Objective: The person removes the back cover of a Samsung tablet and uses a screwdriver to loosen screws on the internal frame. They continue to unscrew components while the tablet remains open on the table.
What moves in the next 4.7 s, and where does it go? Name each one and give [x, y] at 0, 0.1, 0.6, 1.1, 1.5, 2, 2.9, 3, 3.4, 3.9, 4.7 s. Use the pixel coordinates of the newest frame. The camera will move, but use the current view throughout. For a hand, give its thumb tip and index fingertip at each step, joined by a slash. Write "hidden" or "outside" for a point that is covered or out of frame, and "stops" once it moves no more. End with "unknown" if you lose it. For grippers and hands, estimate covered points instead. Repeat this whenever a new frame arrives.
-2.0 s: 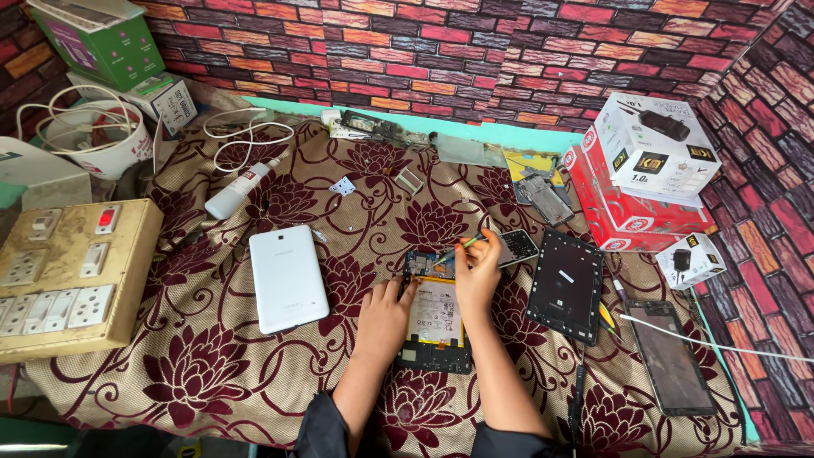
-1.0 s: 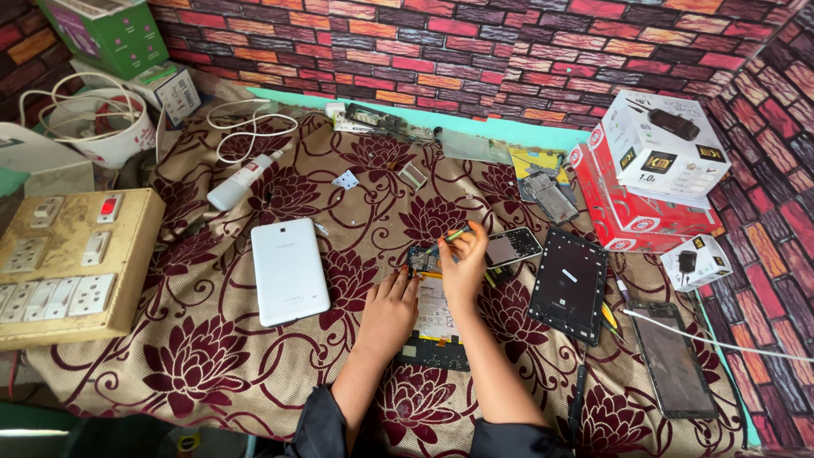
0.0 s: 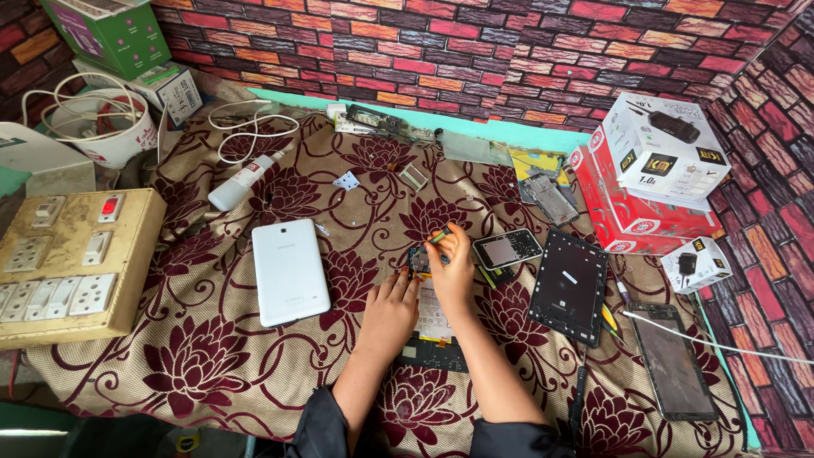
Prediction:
green and yellow precision screwdriver: [435, 239] [435, 239] [427, 236] [422, 235] [426, 235] [421, 237] stops
right hand: [430, 246]/[449, 224] [429, 247]/[448, 225] [417, 244]/[439, 218] [418, 244]/[432, 215] [415, 242]/[436, 214] [415, 244]/[432, 216] [414, 243]/[426, 212] [410, 242]/[423, 213] [410, 244]/[424, 211] [408, 244]/[417, 213] [406, 246]/[422, 217]

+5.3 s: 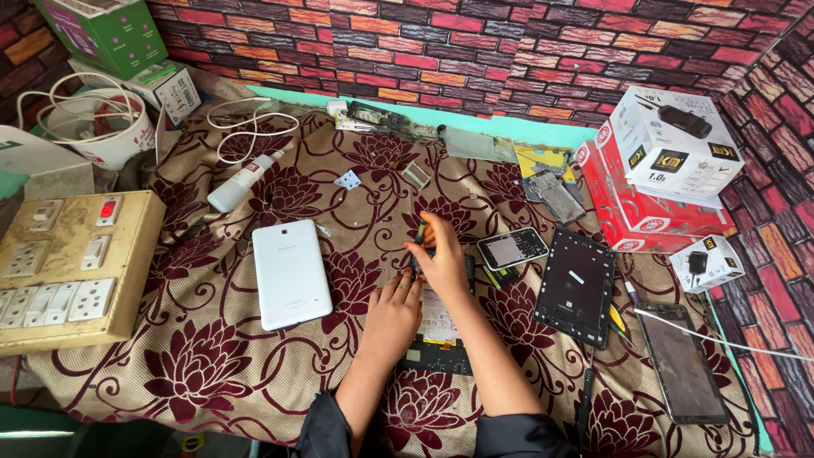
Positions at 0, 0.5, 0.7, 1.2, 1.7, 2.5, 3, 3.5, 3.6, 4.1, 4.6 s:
green and yellow precision screwdriver: [418, 238] [421, 236] [421, 234] [424, 233] [424, 232] [429, 233] [425, 233] [426, 232] [428, 231] [439, 231] [451, 232]
left hand: [416, 301]/[415, 278] [414, 301]/[413, 278] [414, 301]/[413, 277] [413, 304]/[412, 278] [413, 303]/[412, 279] [412, 304]/[412, 278] [413, 303]/[412, 278] [413, 304]/[413, 278] [412, 304]/[412, 279] [412, 297]/[411, 276] [403, 260]/[402, 257]
right hand: [408, 244]/[423, 215] [410, 240]/[427, 214] [419, 240]/[428, 210] [418, 237]/[432, 208] [413, 242]/[434, 209] [422, 245]/[433, 207] [416, 241]/[437, 209] [414, 239]/[437, 209] [418, 236]/[441, 207] [434, 232]/[462, 208] [444, 234]/[475, 212]

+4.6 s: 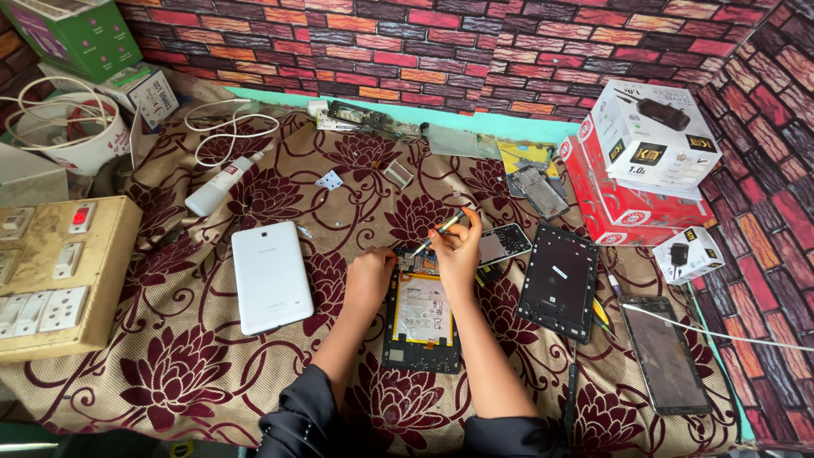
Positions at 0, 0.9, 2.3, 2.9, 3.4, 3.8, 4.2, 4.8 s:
green and yellow precision screwdriver: [439, 230] [433, 235] [419, 237] stops
right hand: [432, 232]/[462, 209] [426, 237]/[455, 212] [414, 244]/[430, 216] [414, 244]/[430, 213] [420, 243]/[431, 214] [413, 242]/[429, 211] [417, 241]/[434, 211] [414, 243]/[428, 213]

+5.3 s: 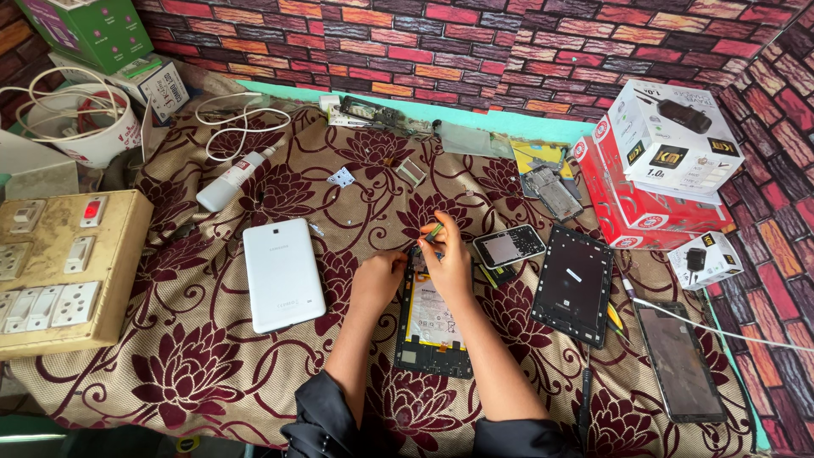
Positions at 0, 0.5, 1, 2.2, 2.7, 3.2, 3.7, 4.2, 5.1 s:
right hand: [423, 242]/[436, 213] [427, 241]/[445, 212] [427, 240]/[446, 211] [424, 241]/[447, 213] [419, 242]/[438, 216] [416, 241]/[436, 214] [411, 239]/[432, 208] [409, 238]/[426, 204] [413, 240]/[424, 202]

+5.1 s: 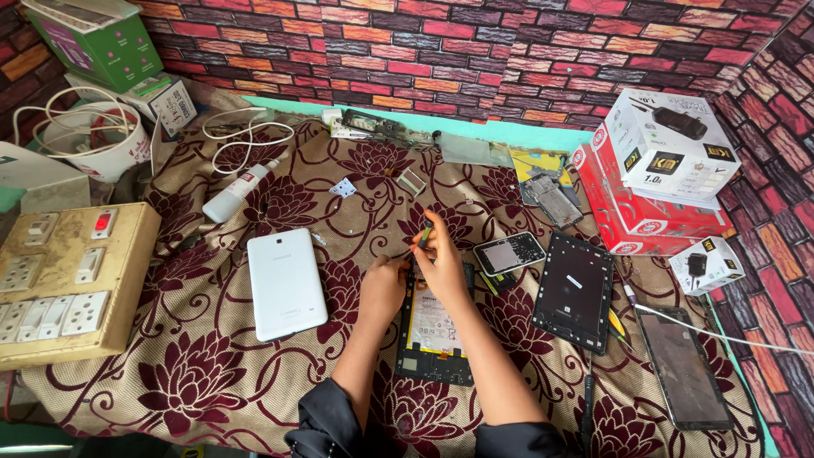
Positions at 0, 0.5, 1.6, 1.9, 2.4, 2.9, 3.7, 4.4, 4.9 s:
green and yellow precision screwdriver: [422, 239] [420, 241] [424, 237] [425, 235] [436, 236] stops
right hand: [415, 249]/[426, 211] [415, 251]/[428, 217] [418, 245]/[432, 219] [412, 248]/[434, 215] [428, 241]/[453, 209] [427, 245]/[451, 211] [432, 244]/[460, 214] stops

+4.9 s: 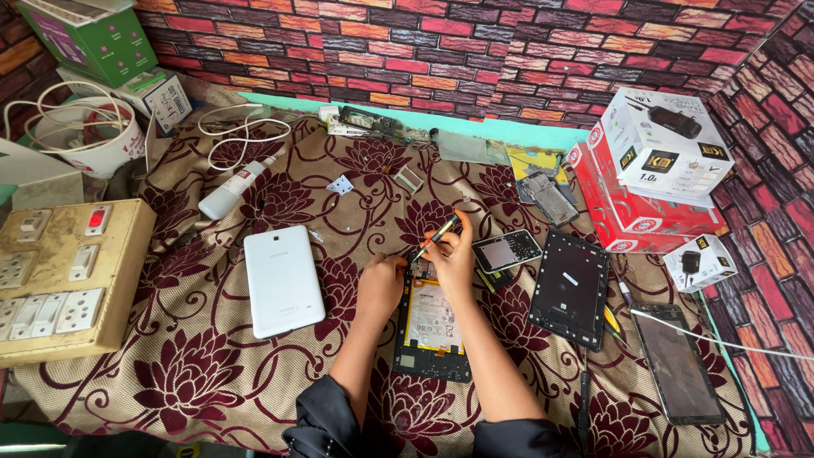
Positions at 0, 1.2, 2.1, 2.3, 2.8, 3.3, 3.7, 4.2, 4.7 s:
green and yellow precision screwdriver: [435, 235] [434, 234] [435, 234] [445, 233] [448, 234] [483, 233] [494, 233] [492, 234] [471, 233]
left hand: [398, 269]/[402, 263] [399, 266]/[401, 261] [398, 266]/[399, 259] [395, 268]/[399, 263] [402, 266]/[394, 254] [409, 251]/[406, 245] [425, 241]/[427, 236] [418, 239]/[424, 234] [386, 263]/[392, 256]
right hand: [428, 242]/[456, 211] [427, 241]/[455, 212] [429, 238]/[458, 211] [438, 236]/[470, 212] [439, 237]/[474, 214] [476, 231]/[513, 219] [486, 232]/[523, 221] [483, 233]/[519, 220] [466, 235]/[505, 211]

